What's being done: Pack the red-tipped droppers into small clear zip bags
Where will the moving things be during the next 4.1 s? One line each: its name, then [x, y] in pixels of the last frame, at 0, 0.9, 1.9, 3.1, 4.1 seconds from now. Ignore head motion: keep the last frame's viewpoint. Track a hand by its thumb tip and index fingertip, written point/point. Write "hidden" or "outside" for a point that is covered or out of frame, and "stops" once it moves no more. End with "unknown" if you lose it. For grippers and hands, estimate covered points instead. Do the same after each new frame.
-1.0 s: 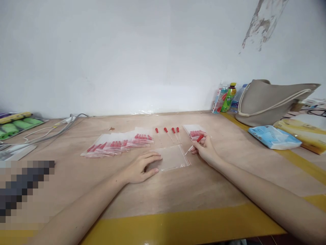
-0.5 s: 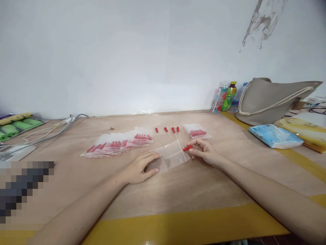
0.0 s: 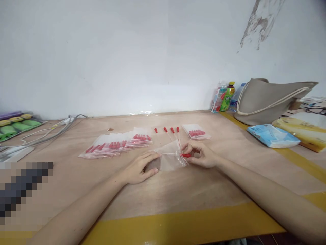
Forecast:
red-tipped dropper: [180, 155] [176, 158] [172, 163] stops
red-tipped dropper: [178, 133] [178, 133] [178, 133] [183, 148] [171, 161]
left hand: [157, 170]/[163, 156] [157, 171]/[161, 154] [157, 171]/[161, 162] [157, 169]/[162, 156] [156, 169]/[155, 164]
right hand: [187, 161]/[189, 157] [185, 156]/[185, 155] [183, 143]/[184, 143] [189, 143]/[193, 142] [176, 134]/[176, 132]

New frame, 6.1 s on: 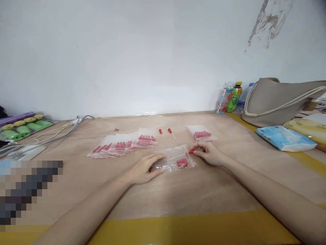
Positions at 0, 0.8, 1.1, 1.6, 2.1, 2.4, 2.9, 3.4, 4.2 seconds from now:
red-tipped dropper: [186, 154] [174, 159] [174, 159] [174, 159] [174, 159] hidden hidden hidden hidden
red-tipped dropper: [172, 134] [172, 134] [171, 133] [196, 132] [184, 150] [177, 153] [174, 155] hidden hidden
red-tipped dropper: [161, 135] [161, 135] [161, 135] [161, 135] [161, 135] [161, 135] [161, 135] [160, 134] [195, 141]
right hand: [192, 153]/[191, 152] [188, 143]/[187, 142] [171, 136]/[172, 133] [194, 130]/[200, 117] [191, 147]/[191, 146] [185, 152]/[182, 152] [186, 146]/[184, 146] [160, 136]/[160, 133] [195, 137]/[202, 134]

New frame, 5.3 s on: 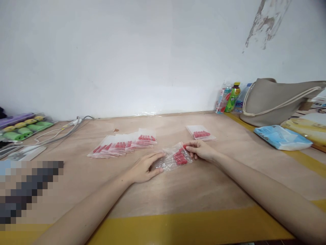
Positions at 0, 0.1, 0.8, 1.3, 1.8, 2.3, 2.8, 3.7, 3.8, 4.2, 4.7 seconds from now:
clear zip bag: [174, 157] [174, 157] [176, 156] [176, 156] [176, 156] [177, 157] [177, 156] [171, 137] stops
left hand: [162, 170]/[167, 155] [162, 170]/[167, 155] [162, 169]/[169, 162] [161, 169]/[168, 160] [162, 169]/[168, 158] [161, 167]/[165, 158] [163, 167]/[169, 162] [167, 145]/[170, 144] [166, 145]/[169, 145] [168, 147]/[169, 147] [165, 145]/[165, 145]
right hand: [184, 148]/[181, 148] [184, 146]/[181, 148] [184, 150]/[182, 146] [181, 148]/[183, 147] [181, 149]/[177, 150] [189, 152]/[185, 145] [195, 157]/[185, 155] [183, 145]/[178, 142] [184, 144]/[181, 143] [183, 148]/[179, 146] [182, 147]/[181, 146]

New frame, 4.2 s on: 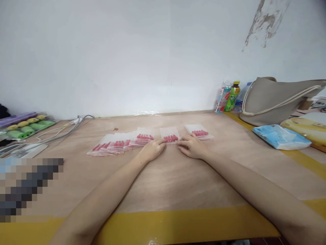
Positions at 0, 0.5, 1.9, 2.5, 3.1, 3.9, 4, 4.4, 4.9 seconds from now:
left hand: [166, 146]/[167, 146] [163, 144]/[163, 144] [176, 142]/[176, 143] [175, 142]/[174, 144] [166, 143]/[165, 144] stops
right hand: [180, 147]/[176, 145] [179, 146]/[179, 145] [180, 142]/[179, 142] [181, 142]/[180, 144] [183, 142]/[182, 143] [182, 141]/[183, 142] [182, 140]/[182, 142] [168, 142]/[167, 143] [171, 142]/[172, 144]

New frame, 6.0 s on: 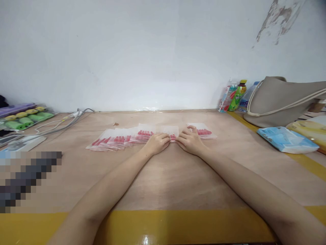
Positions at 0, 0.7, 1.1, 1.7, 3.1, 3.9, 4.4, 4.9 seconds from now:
zip bag of red droppers: [202, 131] [202, 131] [202, 131] [202, 131] [202, 131] [200, 130] [200, 128] [162, 124]
left hand: [170, 140]/[170, 141] [173, 141]/[173, 142] [166, 141]/[166, 142] [167, 141]/[166, 143] [173, 142]/[174, 143] [169, 145]/[172, 135] [176, 146]/[179, 140] [198, 156]/[202, 145]
right hand: [177, 139]/[178, 141] [176, 140]/[177, 141] [180, 138]/[180, 139] [178, 139]/[179, 141] [177, 141]/[176, 142] [189, 144]/[188, 129] [204, 132]/[197, 129] [167, 128]/[161, 125]

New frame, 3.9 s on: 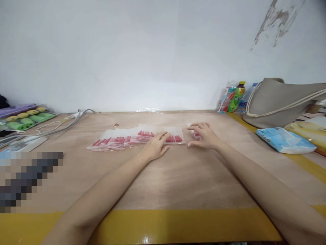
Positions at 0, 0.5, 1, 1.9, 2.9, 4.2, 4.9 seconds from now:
clear zip bag: [175, 135] [176, 136] [175, 136] [173, 136] [173, 136] [174, 136] [164, 134]
zip bag of red droppers: [199, 131] [199, 129] [162, 125] [157, 131] stops
left hand: [169, 146]/[171, 136] [175, 147]/[179, 141] [198, 157]/[201, 146] [166, 145]/[168, 145] [168, 142]/[167, 145] [168, 143]/[167, 146] [166, 143]/[167, 140]
right hand: [189, 145]/[188, 130] [204, 133]/[197, 130] [167, 129]/[161, 125] [182, 145]/[183, 147] [187, 141]/[187, 144] [185, 141]/[186, 141] [216, 140]/[210, 136]

